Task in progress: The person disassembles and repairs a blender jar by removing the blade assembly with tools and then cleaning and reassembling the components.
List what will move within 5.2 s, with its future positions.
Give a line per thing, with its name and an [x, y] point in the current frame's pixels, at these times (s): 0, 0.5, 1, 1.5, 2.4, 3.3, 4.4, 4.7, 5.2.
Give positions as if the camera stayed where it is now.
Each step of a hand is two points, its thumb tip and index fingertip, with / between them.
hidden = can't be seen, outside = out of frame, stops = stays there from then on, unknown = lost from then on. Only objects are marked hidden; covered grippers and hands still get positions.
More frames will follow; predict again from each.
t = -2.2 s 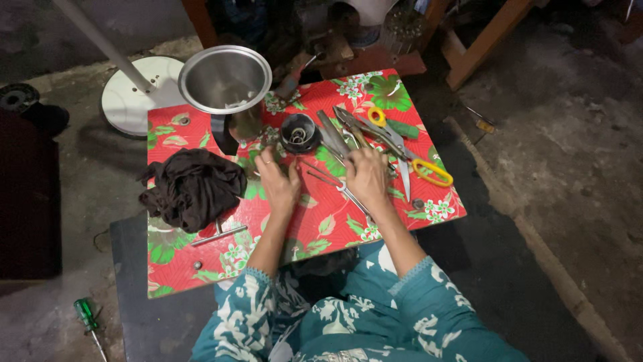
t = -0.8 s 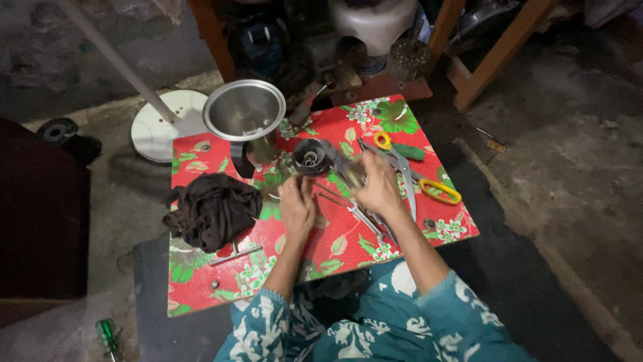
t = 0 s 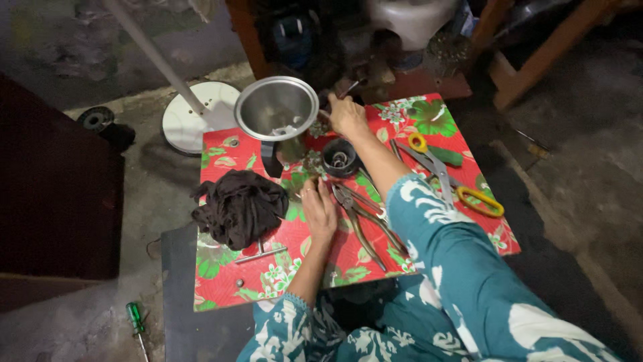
steel blender jar: [279, 119] [279, 119] [279, 119] [271, 120] [311, 164] [315, 161] [291, 156] [283, 158] [286, 158]
pliers with brown handles: [359, 214] [359, 214] [359, 214] [357, 218] [376, 202] [373, 204] [365, 232] stops
small oil bottle with red nozzle: [334, 109] [358, 113] [377, 128] [375, 135] stops
left hand: [321, 182]/[320, 179] [326, 182]/[326, 186] [328, 182]/[311, 174] [267, 137]/[250, 136] [279, 179]/[284, 174] [282, 171]/[286, 171] [259, 169]/[263, 166] [251, 171]/[254, 170] [254, 167]/[259, 165]
right hand: [319, 110]/[331, 95] [353, 118]/[365, 102] [371, 141]/[384, 117] [343, 234]/[354, 210] [368, 208]/[376, 186] [367, 210]/[373, 190] [383, 210]/[381, 203] [418, 197]/[418, 189] [398, 214]/[398, 203]

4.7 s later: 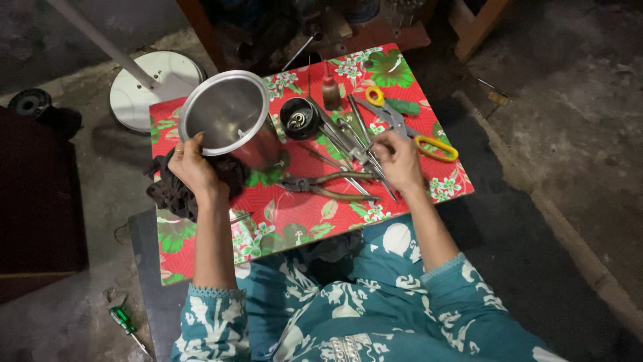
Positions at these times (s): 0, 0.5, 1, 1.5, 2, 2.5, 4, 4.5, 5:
steel blender jar: [231, 121] [234, 120] [260, 122] [261, 127] [274, 138] [271, 139] [215, 102] stops
green scouring pad: [403, 106] [403, 106] [394, 99] [385, 93] [331, 131] [333, 146] [355, 141] stops
black cup-shaped jar base: [298, 119] [298, 119] hidden hidden hidden hidden [300, 126] [279, 145] [287, 141]
left hand: [198, 138]/[202, 137] [199, 133]/[206, 131] [229, 139]/[233, 136] [231, 120]/[199, 99] [231, 123]/[224, 120] [225, 133]/[217, 109] [316, 144]/[282, 106] [301, 149]/[266, 130] [310, 154]/[274, 128]
right hand: [375, 148]/[375, 140] [356, 167]/[356, 156] [390, 101]/[392, 91] [377, 97]/[383, 87] [330, 114]/[332, 104] [329, 140]/[337, 113] [353, 130]/[359, 121] stops

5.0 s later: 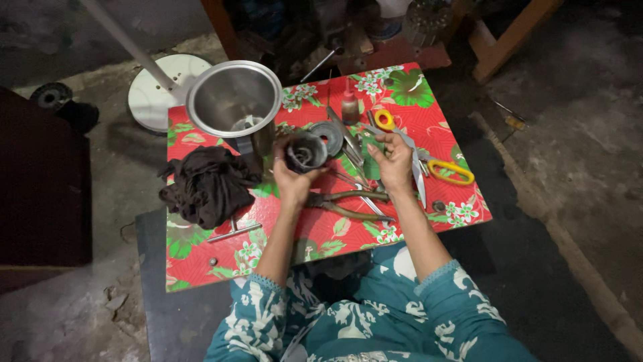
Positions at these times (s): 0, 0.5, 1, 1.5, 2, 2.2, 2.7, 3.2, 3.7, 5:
green scouring pad: [371, 159] [366, 158] hidden hidden hidden hidden hidden hidden hidden [314, 151]
black cup-shaped jar base: [304, 153] [309, 157] [325, 153] [357, 134] [354, 130] [352, 129] [324, 136] [320, 136] [304, 172] [317, 172]
flat dark disc with centre hole: [327, 138] [327, 138] [327, 138] [327, 138] [314, 134] [308, 127] [311, 120] stops
brown sandpaper strip: hidden hidden hidden [332, 167] [328, 151] [301, 142] [290, 136] [287, 139] [287, 139] hidden
left hand: [326, 167]/[293, 139] [323, 181]/[297, 139] [308, 159]/[308, 142] [329, 148]/[322, 131] [332, 156]/[317, 132] [317, 153]/[313, 124] [288, 159]/[286, 134] [282, 159]/[279, 141] [313, 177]/[305, 169] [303, 148]/[310, 152]
right hand: [369, 146]/[376, 137] [364, 147]/[371, 138] [320, 178]/[334, 135] [360, 142]/[368, 119] [361, 136]/[366, 117] [357, 138]/[364, 115] [315, 145]/[315, 119] [308, 141]/[310, 116] [318, 162]/[311, 144] [326, 161]/[318, 154]

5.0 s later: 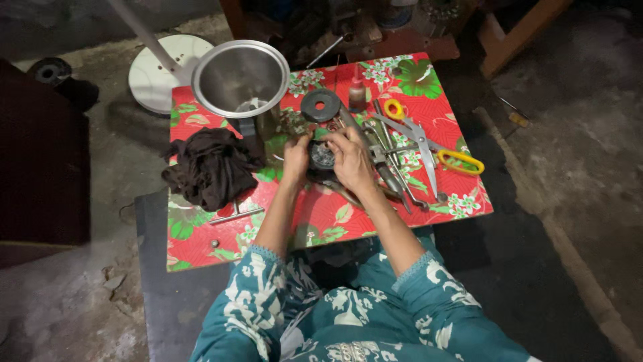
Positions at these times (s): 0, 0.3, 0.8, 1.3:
pliers with brown handles: [340, 188] [340, 188] [378, 196] [415, 166]
green scouring pad: [321, 134] [323, 153] [325, 182] [382, 133]
black cup-shaped jar base: [321, 156] [317, 149] [291, 150] [325, 168]
left hand: [309, 131]/[315, 136] [294, 129]/[297, 132] [267, 140]/[275, 132] [310, 148]/[313, 143]
right hand: [332, 145]/[325, 138] [348, 150]/[341, 143] [337, 192]/[338, 171] [381, 140]/[396, 126]

